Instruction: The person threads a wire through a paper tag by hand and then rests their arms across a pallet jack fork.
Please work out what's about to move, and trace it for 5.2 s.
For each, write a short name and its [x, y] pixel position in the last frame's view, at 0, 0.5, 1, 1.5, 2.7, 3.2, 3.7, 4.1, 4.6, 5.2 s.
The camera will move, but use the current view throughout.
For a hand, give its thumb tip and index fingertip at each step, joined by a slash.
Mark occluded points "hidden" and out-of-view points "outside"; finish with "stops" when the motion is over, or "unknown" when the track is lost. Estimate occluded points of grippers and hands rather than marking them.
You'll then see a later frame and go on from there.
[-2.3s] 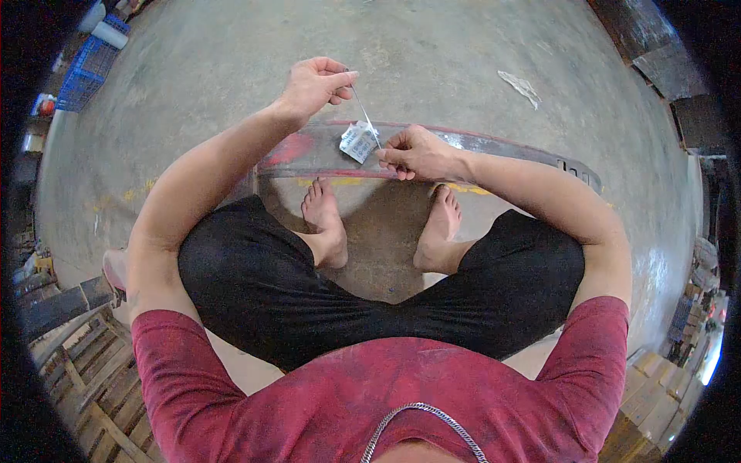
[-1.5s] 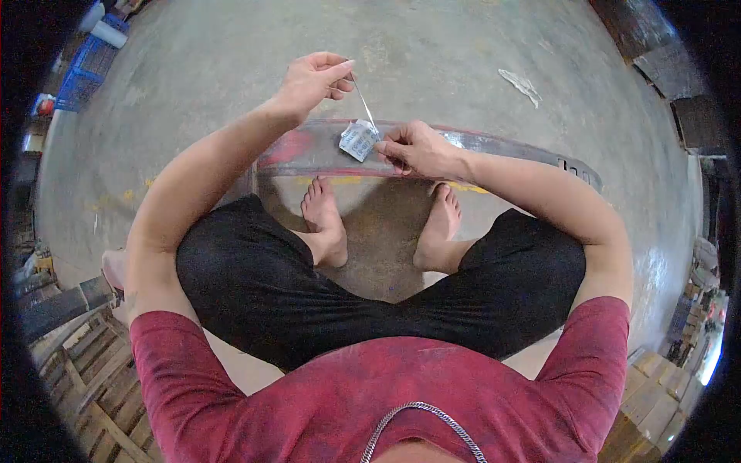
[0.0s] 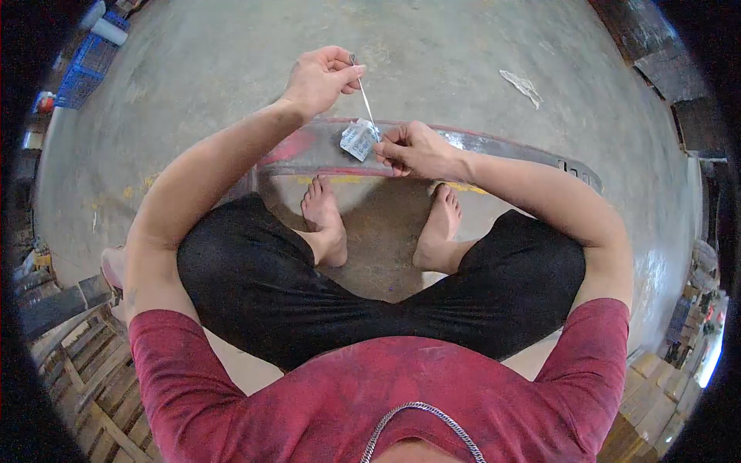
thin metal wire with looped end: [366, 102] [381, 92] [362, 71] [369, 100] [388, 122] [396, 108] [386, 112] [381, 125] [372, 133] [382, 136]
left hand: [361, 68]/[355, 66] [386, 103]/[380, 103] [370, 76]/[367, 80] [375, 81]/[371, 90] [380, 125]/[375, 128] [363, 113]/[356, 117] [356, 114]/[346, 118] [356, 124]/[345, 126] [341, 134]/[333, 133] [341, 134]/[334, 130]
right hand: [377, 148]/[392, 164] [380, 143]/[393, 159] [389, 146]/[397, 156] [396, 119]/[396, 131] [391, 118]/[399, 136] [424, 106]/[422, 120] [412, 113]/[411, 112] [406, 132]/[402, 126] [398, 138]/[402, 134] [413, 144]/[418, 141]

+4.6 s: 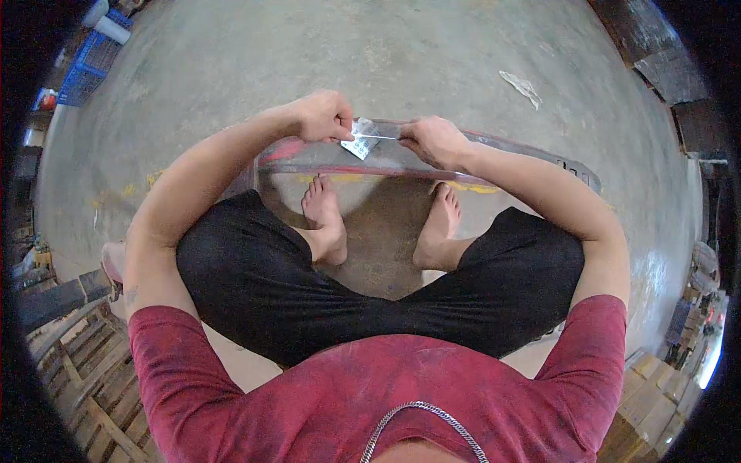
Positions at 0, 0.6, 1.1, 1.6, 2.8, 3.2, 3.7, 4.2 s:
thin metal wire with looped end: [377, 137] [387, 141] [384, 145] stops
right hand: [403, 142]/[407, 139] [418, 148]/[423, 146] [419, 155]/[422, 151] [419, 159]/[424, 153] [420, 166]/[426, 159] [423, 160]/[425, 157] stops

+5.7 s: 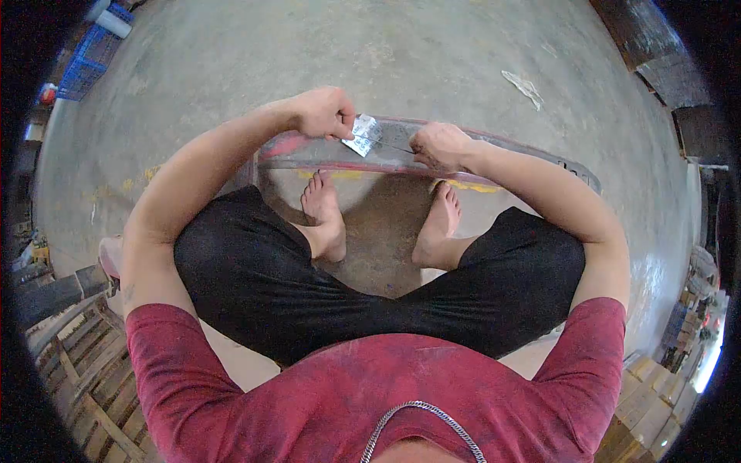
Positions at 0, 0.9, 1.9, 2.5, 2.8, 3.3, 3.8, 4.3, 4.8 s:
left hand: [348, 137]/[341, 133] [346, 138]/[340, 137] [352, 138]/[346, 135] [352, 137]/[351, 136] [353, 139]/[353, 137] [349, 140]/[351, 140] [351, 141]/[350, 141] [364, 134]/[361, 138] [365, 127]/[362, 134]
right hand: [422, 160]/[424, 154] [427, 159]/[426, 156] [430, 165]/[427, 161] [436, 167]/[432, 162] [436, 168]/[433, 164] [432, 170]/[429, 166] [433, 169]/[431, 166] [429, 170]/[430, 166] [422, 167]/[422, 164]

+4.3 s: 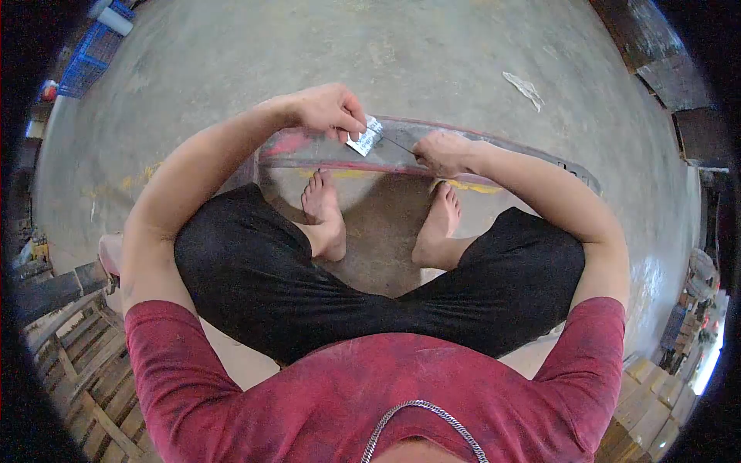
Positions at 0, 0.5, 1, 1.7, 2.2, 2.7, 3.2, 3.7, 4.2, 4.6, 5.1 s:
thin metal wire with looped end: [391, 140] [390, 139] [389, 136] [387, 132] [387, 130] [388, 129] [389, 129] [388, 131] [387, 132] [387, 133] [378, 130]
left hand: [362, 129]/[359, 133] [363, 122]/[360, 130] [364, 118]/[363, 127] [366, 103]/[366, 118] [370, 99]/[369, 116] [374, 90]/[372, 106] [381, 88]/[378, 106] [381, 90]/[379, 102] [379, 94]/[379, 97] [377, 98]/[377, 98] [363, 95]/[357, 97]
right hand: [428, 165]/[428, 161] [420, 162]/[420, 159] [415, 162]/[417, 160] [412, 165]/[410, 161] [408, 162]/[409, 162] [405, 164]/[408, 166] [406, 166]/[404, 171] [399, 168]/[397, 173] [394, 168]/[398, 172] [392, 171]/[399, 173] [391, 171]/[388, 171]

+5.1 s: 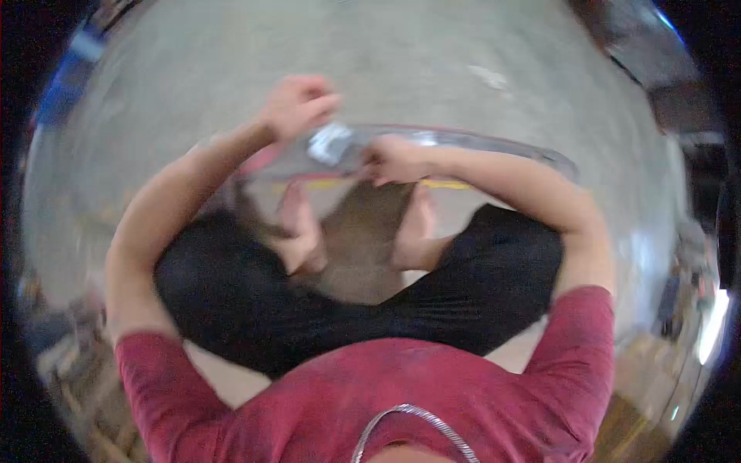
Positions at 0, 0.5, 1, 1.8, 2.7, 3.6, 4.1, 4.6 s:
thin metal wire with looped end: [351, 137] [340, 117] [327, 116] [404, 146] [397, 152] [402, 163] [410, 150] [411, 137]
left hand: [333, 102]/[327, 105] [318, 83]/[313, 90] [296, 84]/[290, 91] [367, 112]/[355, 123] [359, 145]/[340, 136] [371, 153]/[368, 133] [400, 153]/[397, 147] [402, 140]/[392, 139]
right hand: [367, 175]/[364, 176] [361, 160]/[361, 161] [360, 158]/[365, 161] [434, 175]/[439, 177] [432, 176]/[439, 177] [431, 176]/[434, 177] [421, 158]/[430, 165] [419, 143]/[424, 156]

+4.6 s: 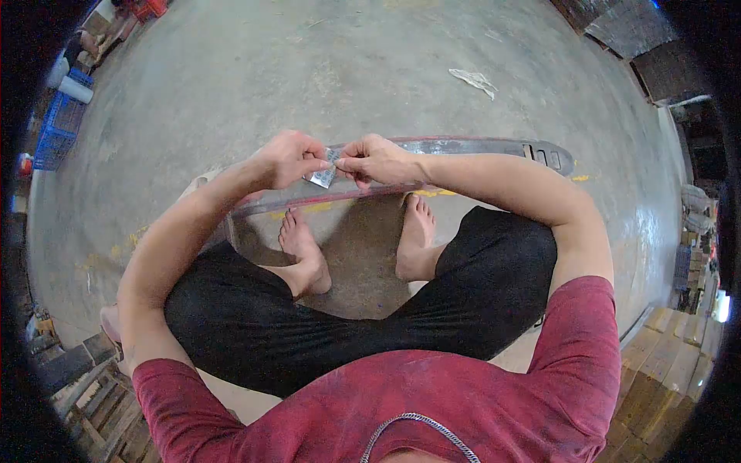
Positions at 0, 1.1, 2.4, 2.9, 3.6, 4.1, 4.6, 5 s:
thin metal wire with looped end: [332, 163] [330, 159] [355, 167] [356, 158] [349, 164] [347, 170] [339, 179] [342, 178]
left hand: [323, 167]/[318, 167] [316, 160]/[308, 163] [349, 174]/[329, 166] [330, 162]/[312, 160] [350, 175]/[344, 169] [318, 177]/[314, 171] [298, 182]/[294, 178] [301, 180]/[298, 175]
right hand: [337, 168]/[347, 179] [347, 160]/[346, 154] [362, 176]/[372, 180] [378, 162]/[389, 166] [354, 172]/[359, 168] [375, 171]/[381, 167] [384, 179]/[385, 176] [385, 185]/[385, 179]

